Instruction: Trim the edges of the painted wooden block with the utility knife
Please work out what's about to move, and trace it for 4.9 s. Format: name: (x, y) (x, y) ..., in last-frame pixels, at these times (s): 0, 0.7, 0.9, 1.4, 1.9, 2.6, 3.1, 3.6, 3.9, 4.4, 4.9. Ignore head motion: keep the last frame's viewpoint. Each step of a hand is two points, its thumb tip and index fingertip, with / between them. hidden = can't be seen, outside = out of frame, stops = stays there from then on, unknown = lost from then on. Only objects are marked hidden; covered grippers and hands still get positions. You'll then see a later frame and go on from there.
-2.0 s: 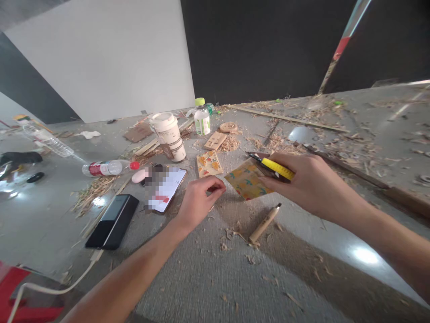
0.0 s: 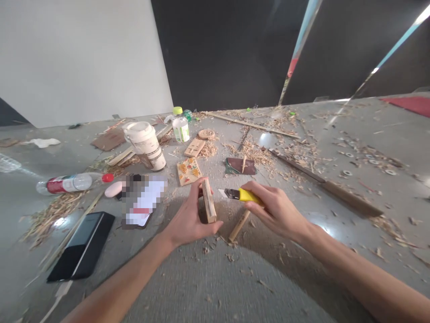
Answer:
painted wooden block: (208, 201) (211, 204) (212, 205) (212, 206) (210, 206) (213, 210) (209, 208) (218, 223) (204, 200) (212, 212) (218, 229)
yellow utility knife: (245, 196) (248, 215) (248, 215) (249, 218) (248, 216) (249, 212) (246, 215) (252, 204) (252, 204) (245, 221) (259, 180)
left hand: (222, 223)/(210, 180) (223, 229)/(213, 188) (225, 229)/(214, 188) (220, 228)/(214, 188) (219, 226)/(212, 188) (222, 238)/(217, 192) (219, 231)/(212, 190) (222, 246)/(221, 198) (214, 221)/(205, 184) (220, 237)/(217, 190) (217, 252)/(224, 202)
right hand: (242, 200)/(243, 198) (252, 223)/(241, 215) (253, 221)/(243, 214) (253, 225)/(242, 214) (252, 221)/(244, 215) (254, 217)/(247, 209) (251, 223)/(243, 213) (257, 210)/(249, 200) (256, 213)/(250, 205) (252, 228)/(241, 222) (264, 188)/(258, 186)

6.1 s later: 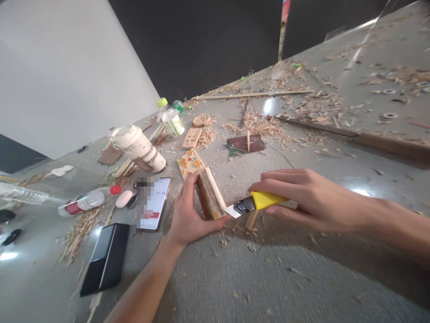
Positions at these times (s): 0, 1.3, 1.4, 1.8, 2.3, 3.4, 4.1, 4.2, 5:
painted wooden block: (210, 195) (213, 197) (213, 198) (214, 198) (223, 215) (230, 223) (221, 212) (227, 219) (224, 214)
yellow utility knife: (257, 201) (258, 207) (258, 207) (258, 208) (262, 210) (264, 193) (260, 192) (263, 179) (261, 208)
left hand: (229, 216)/(209, 177) (227, 221)/(212, 179) (227, 221)/(212, 179) (227, 221)/(212, 179) (242, 247)/(225, 187) (243, 254)/(227, 189) (238, 238)/(221, 184) (242, 246)/(226, 188) (238, 239)/(221, 184)
right hand: (266, 211)/(254, 201) (268, 215)/(251, 201) (267, 216)/(250, 202) (267, 216)/(251, 204) (273, 217)/(253, 200) (272, 199)/(255, 182) (269, 200)/(256, 190) (271, 186)/(260, 178) (274, 220)/(263, 209)

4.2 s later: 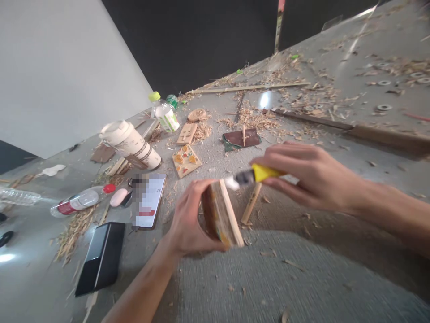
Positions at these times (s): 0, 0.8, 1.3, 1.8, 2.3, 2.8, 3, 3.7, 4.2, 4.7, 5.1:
painted wooden block: (222, 214) (219, 210) (226, 218) (216, 199) (232, 220) (208, 192) (209, 192) (213, 209) (209, 200) (215, 220) (207, 194)
yellow utility knife: (257, 173) (255, 203) (260, 185) (262, 191) (267, 183) (247, 180) (245, 196) (254, 206) (251, 191) (253, 187) (250, 185)
left hand: (237, 240)/(220, 183) (233, 234)/(216, 179) (237, 244)/(220, 183) (234, 223)/(208, 172) (241, 250)/(229, 187) (228, 213)/(202, 169) (228, 214)/(205, 171) (233, 246)/(213, 181) (227, 229)/(209, 176) (231, 257)/(217, 187) (222, 220)/(208, 171)
right hand: (265, 180)/(254, 172) (267, 214)/(257, 204) (266, 199)/(262, 186) (264, 178)/(282, 194) (271, 165)/(287, 183) (265, 194)/(246, 192) (264, 208)/(257, 216) (259, 208)/(261, 202) (267, 223)/(274, 211) (263, 198)/(275, 199) (261, 212)/(270, 206)

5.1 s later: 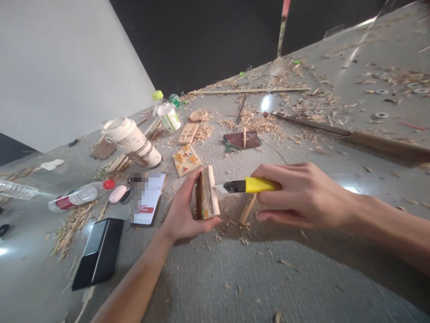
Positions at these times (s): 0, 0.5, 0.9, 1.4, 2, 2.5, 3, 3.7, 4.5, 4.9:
painted wooden block: (207, 194) (207, 208) (202, 211) (217, 184) (215, 196) (221, 195) (218, 192) (216, 192) (220, 194) (220, 195)
yellow utility knife: (249, 186) (240, 197) (237, 212) (257, 166) (252, 191) (266, 159) (256, 196) (258, 181) (261, 175) (256, 186)
left hand: (221, 219)/(209, 171) (200, 179)/(215, 192) (200, 177)/(198, 203) (211, 152)/(205, 175) (212, 161)/(206, 182) (218, 163)/(211, 183) (213, 162)/(209, 179) (211, 164)/(207, 182) (216, 165)/(212, 184) (215, 163)/(209, 182)
right hand: (259, 212)/(269, 207) (251, 227)/(259, 220) (250, 241)/(262, 232) (262, 198)/(265, 188) (260, 214)/(267, 208) (272, 184)/(275, 183) (274, 227)/(278, 216) (274, 215)/(272, 203) (270, 200)/(274, 195) (271, 213)/(277, 206)

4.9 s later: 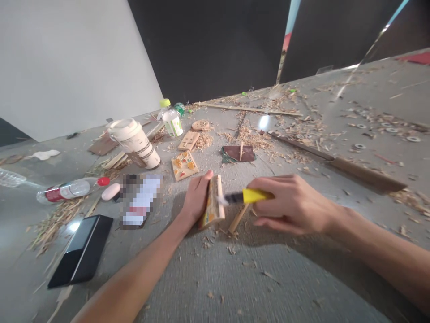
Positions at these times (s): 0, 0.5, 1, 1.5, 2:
painted wooden block: (214, 202) (214, 203) (219, 212) (211, 199) (213, 202)
yellow utility knife: (247, 196) (247, 202) (268, 151) (241, 198) (246, 197)
left hand: (212, 172)/(204, 188) (212, 173)/(204, 188) (220, 177)/(211, 198) (209, 171)/(205, 189) (211, 171)/(206, 190)
right hand: (258, 222)/(264, 217) (263, 236)/(259, 221) (267, 173)/(261, 174) (257, 210)/(255, 215) (258, 205)/(256, 200)

